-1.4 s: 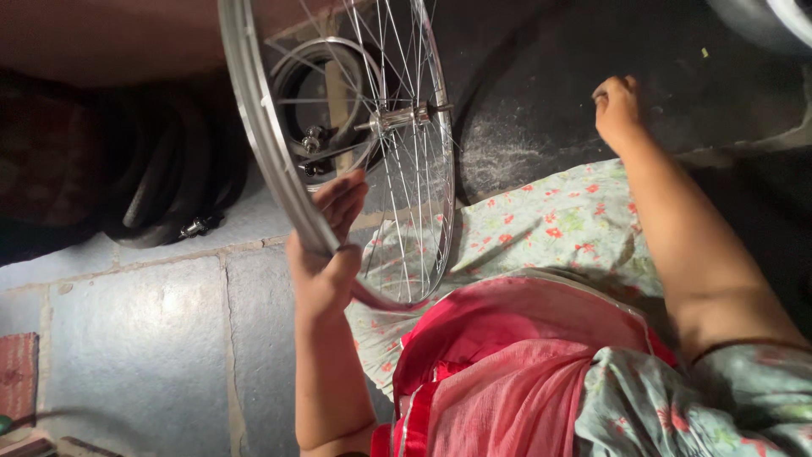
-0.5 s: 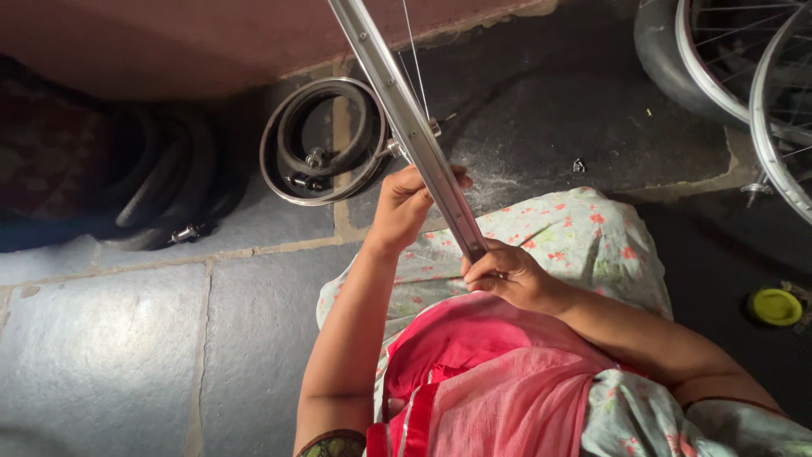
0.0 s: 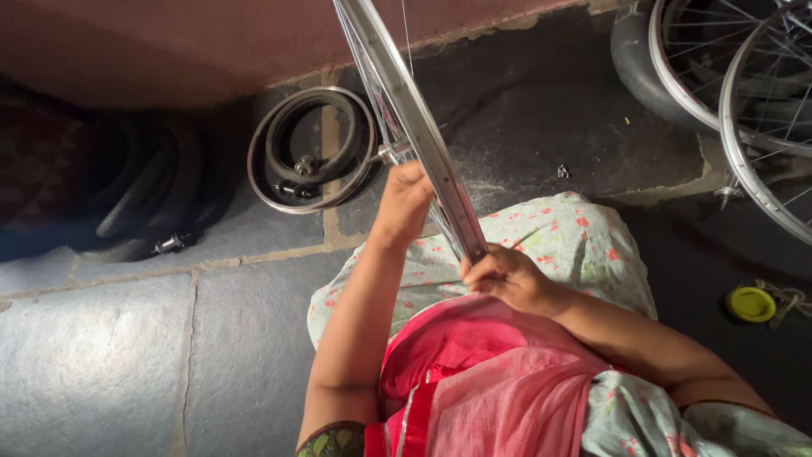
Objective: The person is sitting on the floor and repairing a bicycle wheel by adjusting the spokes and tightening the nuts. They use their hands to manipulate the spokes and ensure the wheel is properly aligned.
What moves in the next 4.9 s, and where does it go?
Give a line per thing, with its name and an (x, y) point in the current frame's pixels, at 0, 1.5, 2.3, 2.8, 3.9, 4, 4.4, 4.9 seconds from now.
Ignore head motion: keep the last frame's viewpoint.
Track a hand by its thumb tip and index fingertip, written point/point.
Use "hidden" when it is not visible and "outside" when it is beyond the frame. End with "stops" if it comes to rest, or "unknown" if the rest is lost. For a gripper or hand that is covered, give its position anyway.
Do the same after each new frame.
left hand: (441, 174)/(449, 183) (445, 179)/(448, 172) (447, 179)/(451, 171) (442, 181)/(448, 170) (437, 185)/(449, 190) (434, 192)/(439, 181) (432, 187)/(446, 190) (426, 187)/(446, 189)
right hand: (473, 289)/(470, 281) (454, 181)/(452, 173) (451, 181)/(449, 170) (468, 207)/(448, 179) (460, 266)/(484, 237) (459, 264)/(484, 239) (456, 267)/(473, 244) (454, 268)/(466, 255)

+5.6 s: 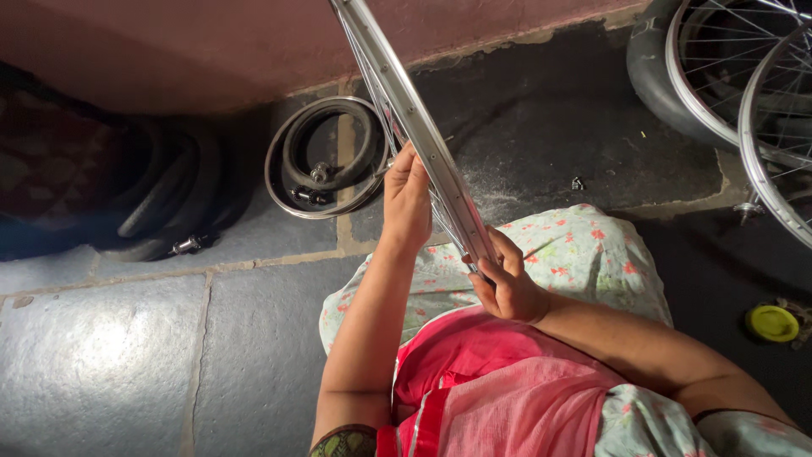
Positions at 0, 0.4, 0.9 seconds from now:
silver spoked bicycle wheel: (412, 146) (393, 158) (379, 164)
left hand: (422, 153)/(440, 147) (437, 213)/(372, 168) (332, 272)/(296, 203)
right hand: (472, 274)/(480, 263) (443, 316)/(431, 280) (437, 227)/(430, 222)

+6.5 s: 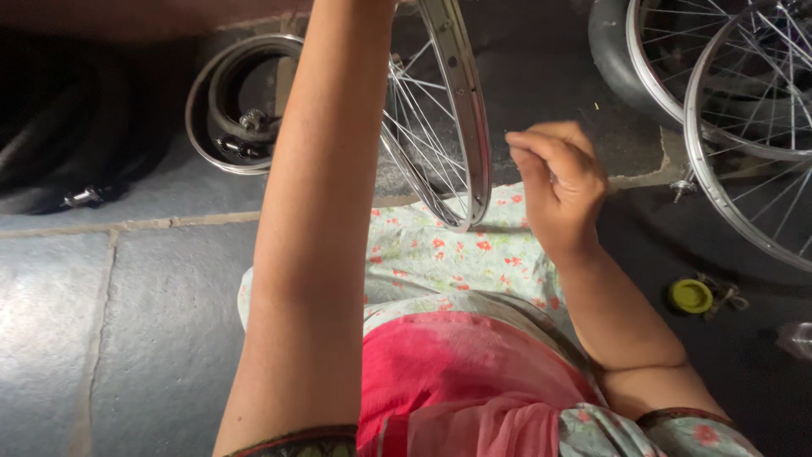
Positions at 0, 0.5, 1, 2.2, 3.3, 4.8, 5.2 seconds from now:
silver spoked bicycle wheel: hidden (410, 77) (408, 82) (394, 84) (390, 81) (381, 83) (377, 85)
right hand: (512, 152)/(512, 144) (490, 141)/(486, 136) (481, 158)/(483, 153) (488, 166)/(492, 161) (482, 166)/(480, 165) (465, 188)/(464, 182) (460, 196)/(462, 193)

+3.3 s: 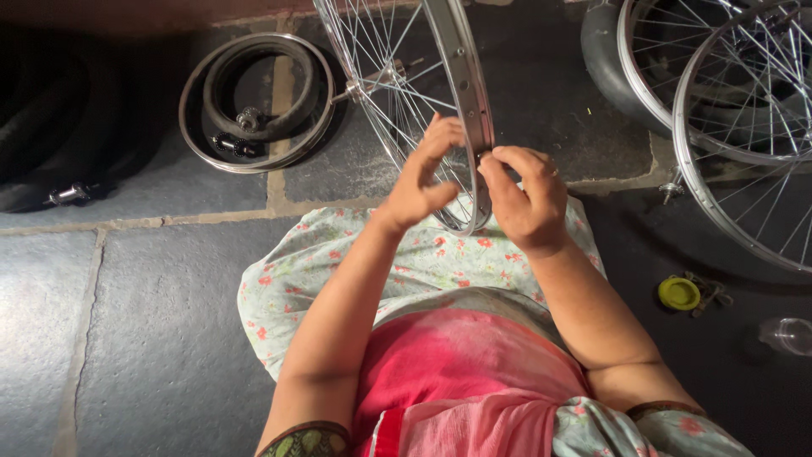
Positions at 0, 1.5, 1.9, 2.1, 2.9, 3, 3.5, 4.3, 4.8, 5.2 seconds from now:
silver spoked bicycle wheel: (397, 79) (387, 80) stops
left hand: (464, 189)/(474, 147) (470, 213)/(471, 159) (466, 217)/(469, 169) (468, 218)/(470, 169) (476, 220)/(477, 168) (474, 220)/(477, 171) (466, 217)/(472, 169) (469, 223)/(474, 173) stops
right hand: (486, 163)/(485, 161) (469, 184)/(469, 178) (463, 193)/(467, 189) (470, 195)/(470, 191) (438, 147)/(459, 102) (440, 149)/(460, 101) (500, 169)/(506, 97) (467, 197)/(472, 197) stops

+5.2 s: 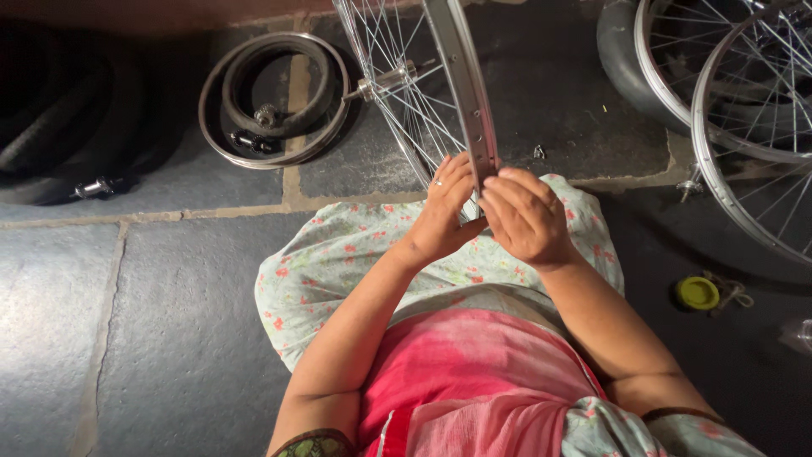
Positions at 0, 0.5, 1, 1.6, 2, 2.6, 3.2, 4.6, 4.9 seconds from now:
silver spoked bicycle wheel: (403, 79) (400, 76) (399, 76) (407, 77) (401, 63) (417, 94) (423, 96) (391, 88) (367, 84)
left hand: (486, 218)/(493, 171) (477, 217)/(485, 170) (474, 220)/(482, 173) (467, 219)/(476, 168) (445, 154)/(441, 85) (446, 141)/(432, 72) (454, 145)/(439, 79) (447, 187)/(440, 128) (437, 177)/(406, 128)
right hand: (482, 195)/(486, 191) (476, 192)/(481, 189) (474, 199)/(476, 195) (493, 197)/(500, 172) (452, 205)/(449, 179) (448, 204)/(456, 193) (448, 209)/(446, 200) (440, 208)/(443, 199) (428, 215)/(430, 204)

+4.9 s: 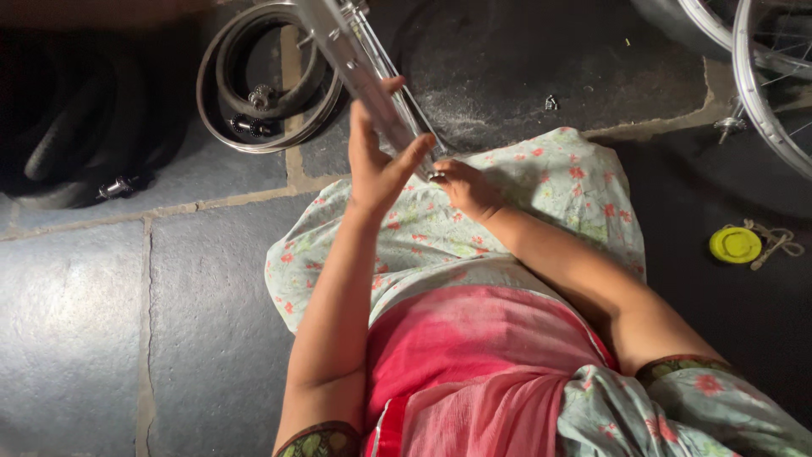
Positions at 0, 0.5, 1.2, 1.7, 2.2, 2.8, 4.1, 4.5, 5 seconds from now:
silver spoked bicycle wheel: (349, 44) (304, 46) (300, 48) (313, 37) (349, 7) (344, 21) (358, 20) (352, 14) (335, 12)
left hand: (430, 139)/(388, 89) (313, 177)/(270, 131) (283, 198)/(246, 165) (352, 210)/(321, 184) (384, 198)/(351, 172) (332, 151)/(257, 110) (241, 48)/outside (235, 38)/outside (263, 71)/(235, 22)
right hand: (434, 179)/(434, 168) (437, 184)/(434, 170) (432, 189)/(432, 181) (363, 182)/(368, 112) (284, 123)/(290, 29) (369, 226)/(347, 202) (402, 110)/(391, 75) (400, 112)/(385, 86) (329, 31)/(312, 18)

